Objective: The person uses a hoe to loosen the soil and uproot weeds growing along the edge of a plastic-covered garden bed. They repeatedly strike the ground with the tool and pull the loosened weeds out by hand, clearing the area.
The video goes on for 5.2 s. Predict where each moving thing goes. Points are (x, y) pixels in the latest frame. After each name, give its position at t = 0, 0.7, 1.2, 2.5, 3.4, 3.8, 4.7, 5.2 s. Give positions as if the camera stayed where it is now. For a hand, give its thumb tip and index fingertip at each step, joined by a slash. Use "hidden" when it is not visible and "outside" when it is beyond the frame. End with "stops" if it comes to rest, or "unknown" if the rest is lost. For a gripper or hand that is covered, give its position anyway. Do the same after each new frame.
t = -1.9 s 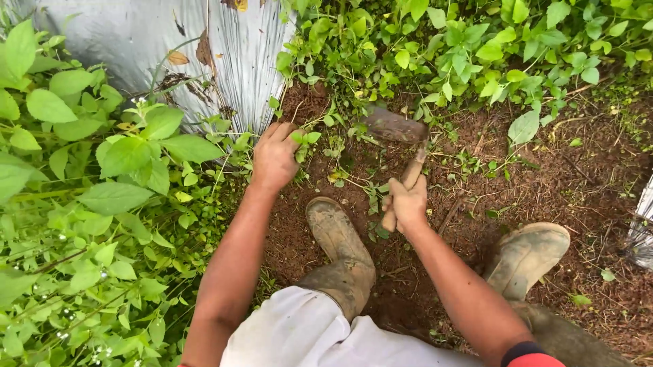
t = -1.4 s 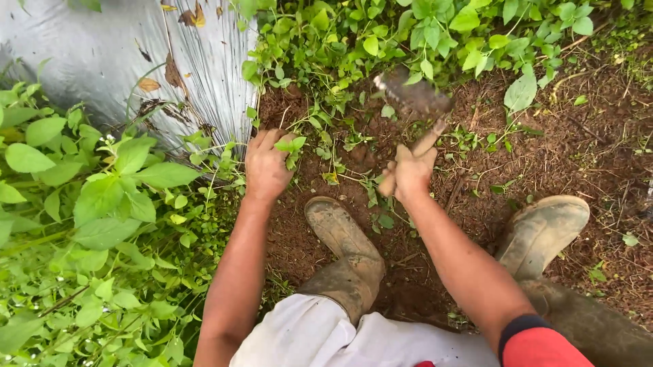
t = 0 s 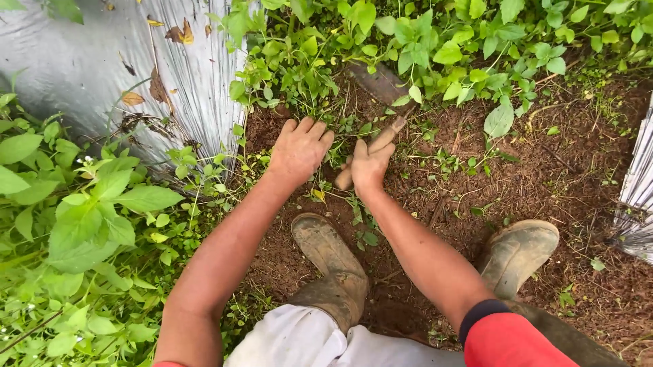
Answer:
small hoe with wooden handle: (394, 126) (432, 96) (411, 83) (424, 93) (394, 110) (383, 110) (393, 113) (391, 104)
bunch of long-stemmed green weeds: (324, 114) (319, 116) (326, 115) (335, 120) (315, 102) (317, 100) (303, 128) (293, 148)
left hand: (322, 146)/(328, 140) (317, 143)/(321, 139) (321, 141)/(325, 137) (333, 136)/(335, 139) (329, 136)/(327, 126) (329, 131)/(330, 126) (319, 151)/(317, 146) (306, 174)/(300, 166)
right hand: (360, 141)/(375, 140) (395, 110)/(413, 108) (385, 97)/(401, 92) (391, 122)/(409, 109) (370, 143)/(380, 129) (359, 144)/(369, 137) (365, 142)/(378, 131) (352, 129)/(366, 118)

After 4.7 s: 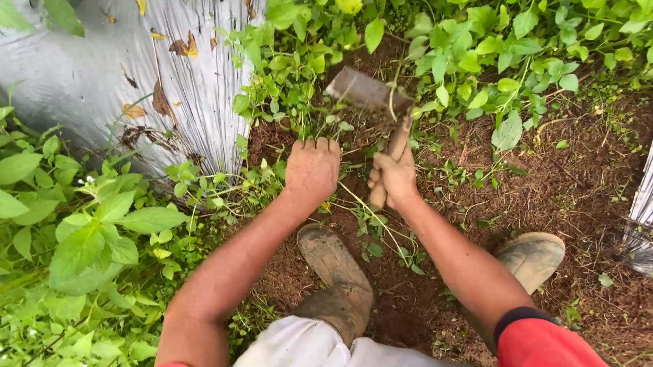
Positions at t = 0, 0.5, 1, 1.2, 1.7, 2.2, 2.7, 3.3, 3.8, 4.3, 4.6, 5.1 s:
small hoe with wooden handle: (404, 125) (402, 117) (371, 125) (385, 129) (432, 112) (416, 95) (396, 117) (411, 115) (411, 69) (362, 79) (343, 111) (291, 173)
bunch of long-stemmed green weeds: (311, 139) (300, 159) (301, 178) (305, 196) (314, 197) (339, 203) (345, 194) (350, 203) (345, 210) (334, 218) (300, 216) (313, 216)
left hand: (327, 162)/(325, 156) (313, 186)/(307, 177) (307, 207)/(310, 199) (312, 217)/(316, 212) (327, 218)/(331, 211) (330, 198)/(346, 145) (344, 205)/(340, 176) (338, 221)/(350, 205) (336, 230)/(343, 207) (340, 237)/(332, 213) (298, 224)/(273, 187) (309, 231)/(303, 220)
right hand: (374, 155)/(387, 143) (361, 141)/(376, 129) (355, 173)/(362, 146) (378, 174)/(382, 149) (398, 134)/(413, 118) (387, 138)/(397, 118) (401, 161)/(400, 137) (433, 155)/(429, 137) (392, 118)/(401, 92) (353, 128)/(358, 111) (353, 150)/(351, 129) (329, 178)/(324, 175)

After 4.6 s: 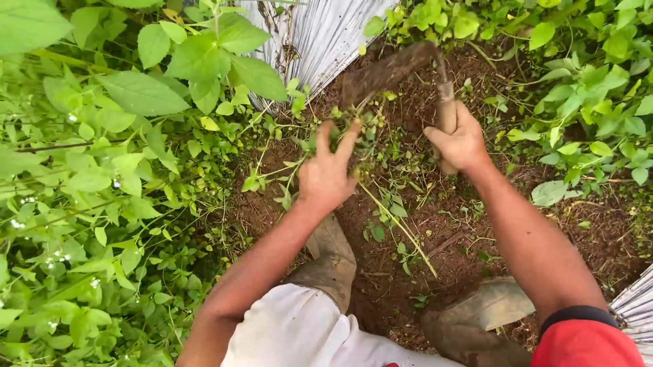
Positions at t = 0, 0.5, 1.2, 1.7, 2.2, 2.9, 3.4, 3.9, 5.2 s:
small hoe with wooden handle: (445, 92) (364, 120) (391, 62) (398, 99) (395, 106) (436, 85) (421, 119) (450, 150) (383, 125)
bunch of long-stemmed green weeds: (359, 163) (352, 172) (359, 172) (372, 178) (381, 184) (391, 194) (395, 200) (401, 212) (386, 222)
left hand: (350, 170)/(353, 121) (341, 184)/(340, 171) (340, 191)/(347, 162) (353, 202)/(356, 191) (346, 208)/(359, 197) (357, 220)/(370, 212) (366, 221)/(377, 218) (373, 226)/(380, 224) (373, 228)/(379, 224)
right hand: (429, 132)/(439, 112) (398, 145)/(395, 139) (381, 112)/(391, 89) (416, 139)/(423, 129) (421, 140)/(419, 130) (421, 131)/(424, 111) (440, 161)/(433, 145) (474, 189)/(463, 174) (409, 165)/(410, 155)

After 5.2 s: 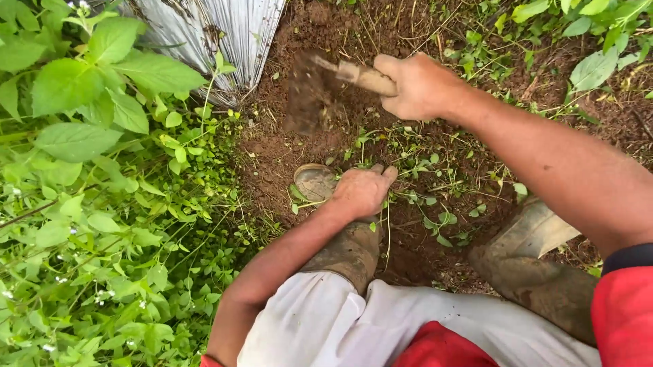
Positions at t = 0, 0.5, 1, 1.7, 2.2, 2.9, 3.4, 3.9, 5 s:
small hoe with wooden handle: (345, 70) (407, 65) (500, 111) outside (647, 94) (640, 84) (628, 85) outside (652, 84)
bunch of long-stemmed green weeds: (392, 173) (402, 178) (437, 188) (461, 184) (386, 137) (391, 167) (325, 129) (290, 132) (290, 132)
left hand: (381, 183)/(388, 176) (383, 185)/(388, 183) (403, 199)/(422, 187) (516, 204)/(528, 148) (380, 134)/(405, 115) (402, 203)/(433, 190) (306, 174)/(338, 166) (397, 186)/(393, 165) (389, 151)/(400, 125)
right hand: (391, 105)/(387, 93) (440, 107)/(434, 89) (524, 162)/(535, 154) (630, 146)/(650, 137) (597, 150)/(615, 139) (591, 135)/(608, 125) (580, 138)/(600, 126) (598, 129)/(619, 122) (596, 134)/(614, 125)

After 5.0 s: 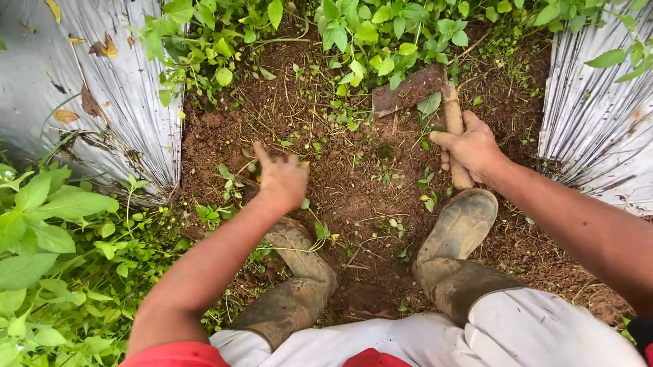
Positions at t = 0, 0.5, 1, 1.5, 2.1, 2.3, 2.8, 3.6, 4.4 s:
small hoe with wooden handle: (449, 94) (457, 104) (433, 98) (437, 108) (496, 104) (532, 105) (481, 101) outside outside
bunch of leafy green weeds: hidden hidden hidden hidden (629, 12) (629, 12) outside outside outside
left hand: (295, 195)/(301, 173) (348, 169)/(360, 165) (248, 260)/(229, 228) (259, 292)/(259, 267) (333, 160)/(347, 159) (408, 136)/(429, 130) (599, 57)/outside outside outside
right hand: (434, 136)/(447, 126) (439, 139)/(449, 135) (424, 140)/(434, 132) (422, 152)/(430, 146) (459, 146)/(473, 144) (479, 140)/(496, 143) (451, 134)/(461, 129) (622, 98)/(644, 86) outside

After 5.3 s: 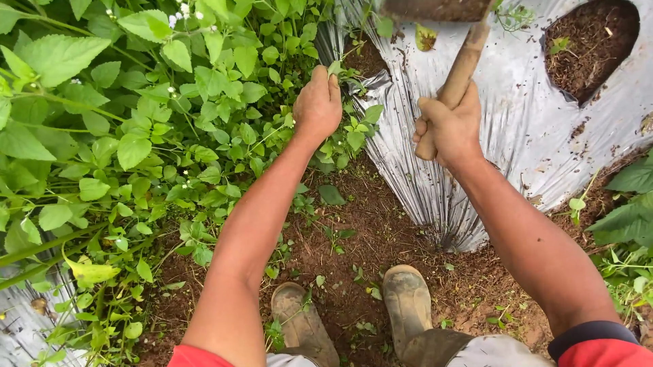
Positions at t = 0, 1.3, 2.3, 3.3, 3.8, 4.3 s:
small hoe with wooden handle: (475, 39) (466, 31) (439, 65) (331, 106) (335, 84) (347, 90)
bunch of leafy green weeds: (349, 114) (358, 103) (295, 132) stops
left hand: (335, 76)/(332, 85) (365, 41)/(363, 56) (331, 172)/(334, 138) (293, 184)/(310, 176) (296, 186)/(314, 172) (298, 187)/(312, 180)
right hand: (421, 98)/(447, 94) (426, 93)/(448, 85) (413, 121)/(433, 110) (348, 156)/(360, 132) (346, 143)/(363, 118) (360, 153)/(370, 132)

